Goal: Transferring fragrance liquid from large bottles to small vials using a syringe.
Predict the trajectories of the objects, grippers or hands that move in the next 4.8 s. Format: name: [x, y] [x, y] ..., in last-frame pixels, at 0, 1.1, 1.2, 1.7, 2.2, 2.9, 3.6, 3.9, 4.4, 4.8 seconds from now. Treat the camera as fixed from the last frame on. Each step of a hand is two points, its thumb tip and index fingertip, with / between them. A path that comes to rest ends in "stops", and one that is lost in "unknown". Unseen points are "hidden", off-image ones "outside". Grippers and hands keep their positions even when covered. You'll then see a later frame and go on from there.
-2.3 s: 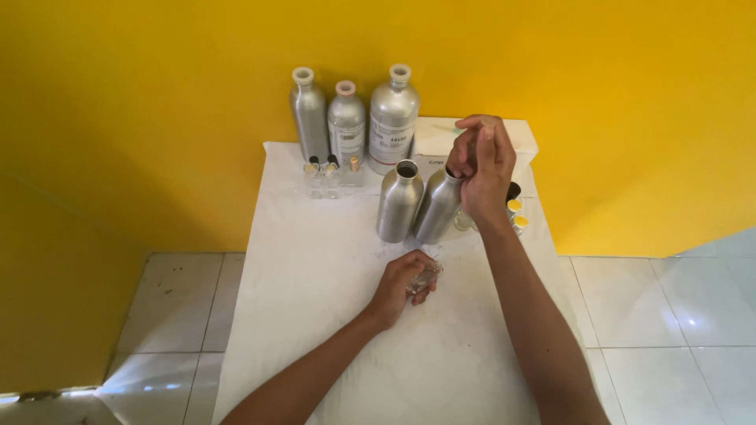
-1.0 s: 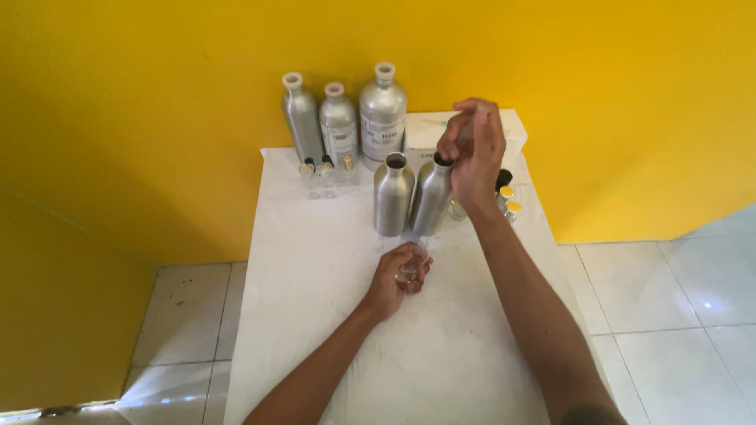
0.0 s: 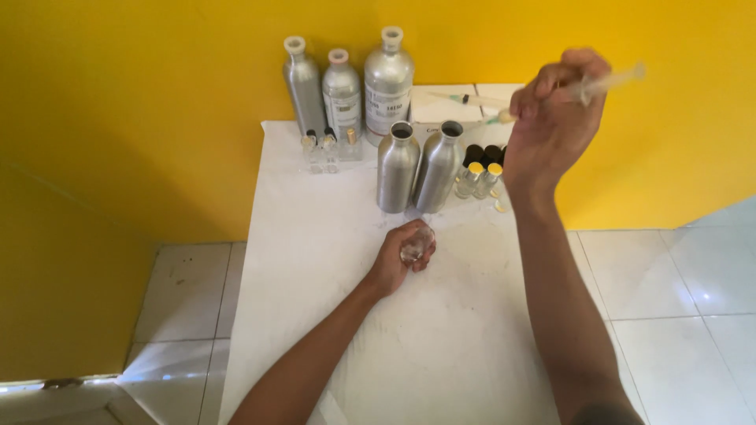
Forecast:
clear plastic syringe with green needle hub: [567, 96] [457, 184] [460, 184] [466, 193] [468, 193] [461, 196] [458, 192] [437, 197] [456, 192] [454, 194]
small clear glass bottle: [416, 246] [420, 250] [418, 249] [420, 252] [422, 251] [421, 252] [420, 250] [420, 251] [430, 265] [426, 257]
left hand: [413, 229]/[429, 236] [419, 226]/[433, 246] [417, 227]/[431, 245] [419, 229]/[432, 250] [422, 230]/[433, 249] [422, 234]/[432, 251] [421, 236]/[430, 248] [421, 235]/[431, 250] [431, 242]/[447, 261] [424, 235]/[438, 257]
right hand: [582, 73]/[572, 56] [511, 154]/[462, 198] [514, 149]/[467, 197] [506, 154]/[479, 198] [505, 157]/[484, 198] [490, 163]/[479, 201] [480, 162]/[461, 196] [446, 174]/[431, 177] [471, 163]/[447, 174] [480, 177]/[448, 200]

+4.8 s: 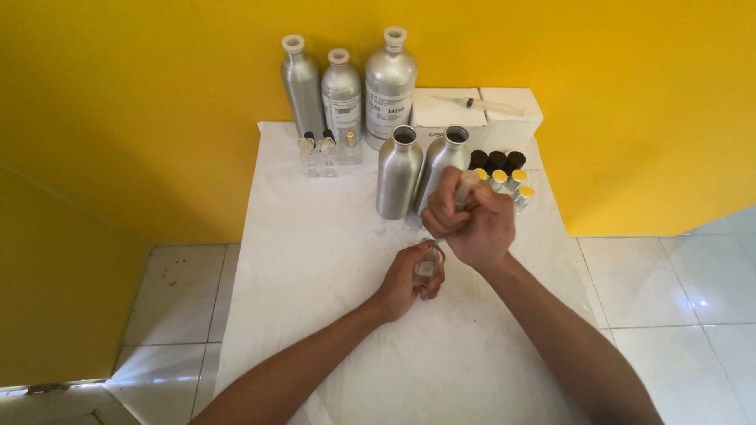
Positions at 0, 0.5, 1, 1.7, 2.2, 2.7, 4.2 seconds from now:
clear plastic syringe with green needle hub: [458, 201] [472, 203] [466, 178] [489, 80] [464, 113] [463, 106] [472, 109]
right hand: [486, 183]/[452, 207] [489, 171]/[478, 210] [481, 164]/[454, 164] [505, 58]/[492, 45] [478, 83]/[454, 94] [482, 75]/[457, 87] [494, 78]/[469, 84]

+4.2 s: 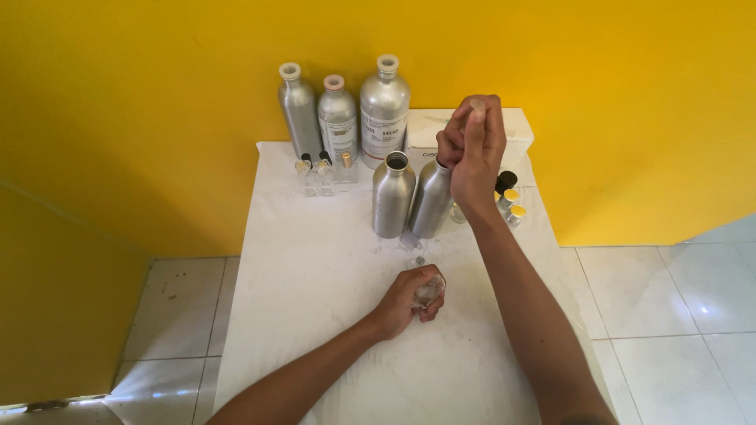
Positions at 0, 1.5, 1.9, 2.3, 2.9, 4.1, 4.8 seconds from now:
clear plastic syringe with green needle hub: [464, 138] [503, 113] [534, 118] [472, 186] [481, 203] [462, 225] [460, 226]
right hand: [485, 111]/[461, 114] [505, 94]/[510, 80] [569, 98]/[569, 78] [539, 141]/[479, 176] [535, 153]/[498, 203] [479, 186]/[471, 217] [472, 196]/[462, 206]

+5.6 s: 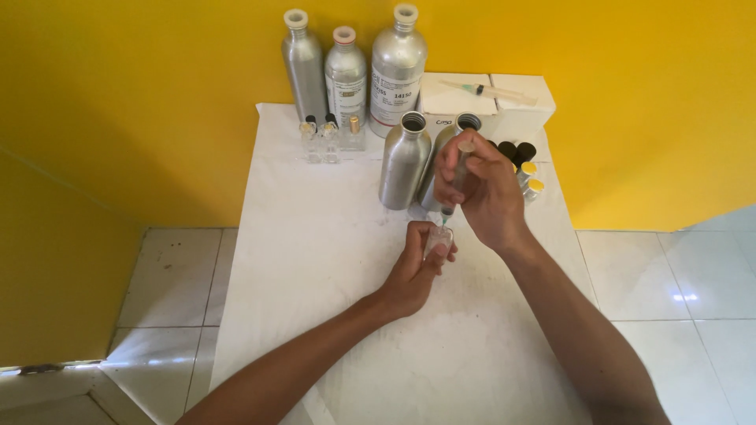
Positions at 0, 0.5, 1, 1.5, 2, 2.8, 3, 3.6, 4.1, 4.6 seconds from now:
clear plastic syringe with green needle hub: [458, 179] [473, 164] [558, 67] [530, 51] [529, 59] [482, 92] [481, 92] [477, 97] [489, 85] [566, 73]
left hand: [440, 244]/[442, 237] [439, 236]/[443, 229] [436, 242]/[436, 227] [443, 255]/[445, 237] stops
right hand: [467, 164]/[452, 162] [488, 143]/[462, 149] [611, 22]/[566, 36] [575, 23]/outside [563, 30]/[540, 23] [498, 62]/[476, 75] [495, 59]/[473, 73] [491, 61]/[472, 79] [511, 47]/[483, 56] [634, 56]/[600, 31]

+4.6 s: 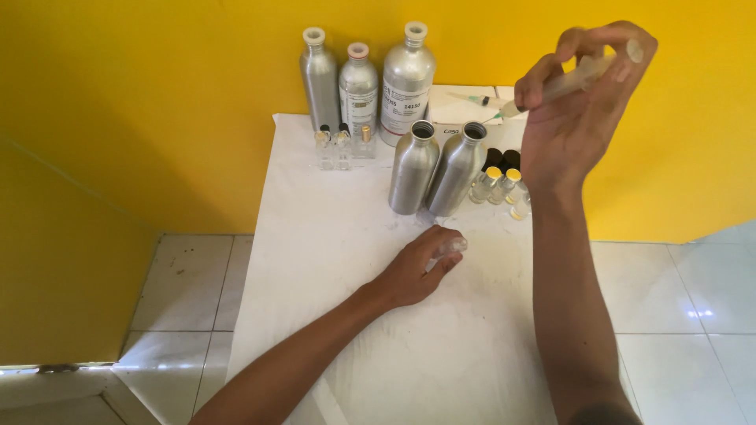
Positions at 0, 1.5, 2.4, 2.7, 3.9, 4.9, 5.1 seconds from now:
clear plastic syringe with green needle hub: [567, 83] [513, 177] [483, 194] [481, 189] [502, 260] [483, 251] [483, 250]
small clear glass bottle: [446, 250] [433, 249] [437, 248] [439, 243] [461, 287] stops
left hand: [456, 256]/[461, 244] [446, 271]/[448, 241] [437, 263]/[445, 239] [437, 257]/[446, 237] [473, 300]/[460, 274] unknown
right hand: [628, 67]/[597, 45] [566, 134]/[534, 177] [506, 154]/[498, 188] [508, 152]/[501, 182] [513, 267]/[512, 229] [475, 267]/[459, 270] [473, 266]/[459, 269]

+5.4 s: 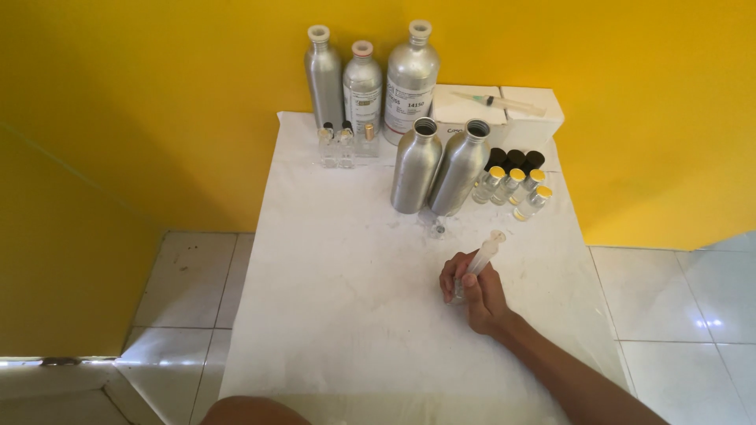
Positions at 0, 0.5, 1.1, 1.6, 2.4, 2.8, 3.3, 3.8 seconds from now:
clear plastic syringe with green needle hub: [482, 259] [472, 244] [458, 221] [448, 223] [439, 209] [427, 204] [428, 209] [447, 200]
small clear glass bottle: [458, 290] hidden hidden [441, 256] [435, 267] [436, 275] [440, 281] [438, 269]
right hand: [471, 274]/[457, 279] [462, 252]/[458, 253] [437, 257]/[436, 252] [427, 268]/[425, 259] [423, 269]/[411, 256] [436, 263]/[415, 272] [449, 263]/[428, 282] [447, 273]/[428, 262]

